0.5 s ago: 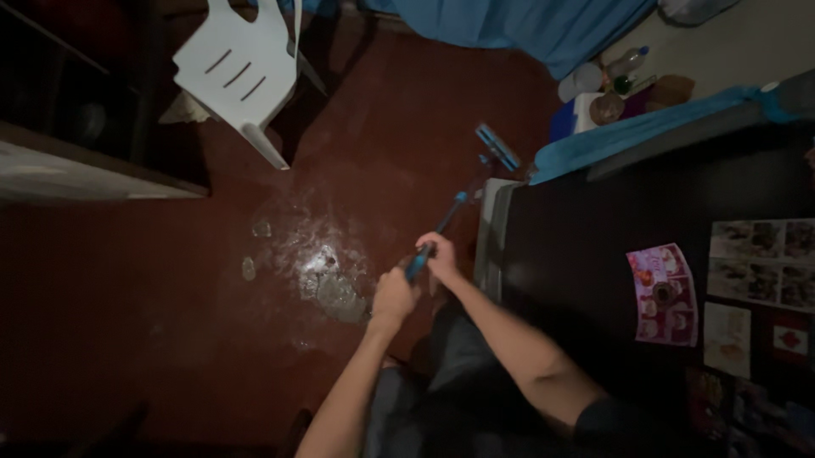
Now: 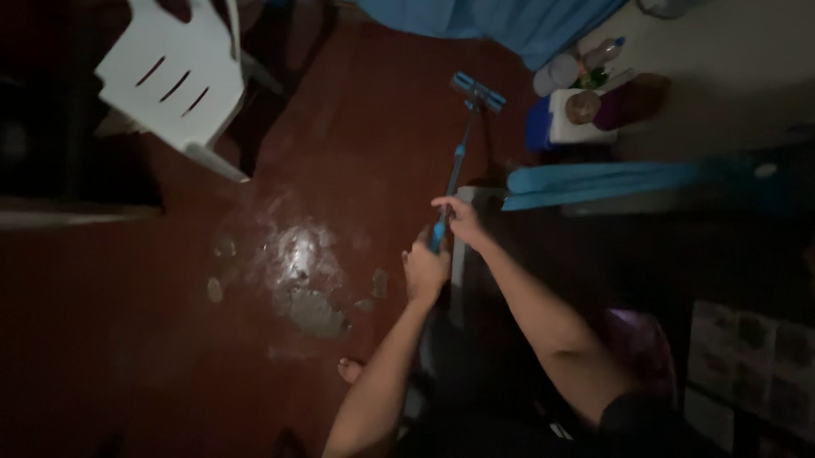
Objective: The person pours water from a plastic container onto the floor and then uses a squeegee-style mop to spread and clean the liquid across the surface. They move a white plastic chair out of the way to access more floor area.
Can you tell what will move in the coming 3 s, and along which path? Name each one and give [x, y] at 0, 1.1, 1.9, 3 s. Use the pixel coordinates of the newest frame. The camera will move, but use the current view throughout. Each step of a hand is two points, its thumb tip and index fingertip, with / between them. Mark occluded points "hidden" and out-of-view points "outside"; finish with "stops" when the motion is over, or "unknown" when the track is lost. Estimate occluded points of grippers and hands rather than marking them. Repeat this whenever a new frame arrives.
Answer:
blue squeegee mop: [460, 155] [368, 280] [293, 274] [313, 171]
left hand: [441, 243]/[427, 228] [354, 401]/[343, 388] [298, 383]/[290, 367] [327, 264]/[325, 277]
right hand: [449, 222]/[431, 206] [351, 317]/[364, 310] [312, 310]/[315, 316] [384, 253]/[380, 253]

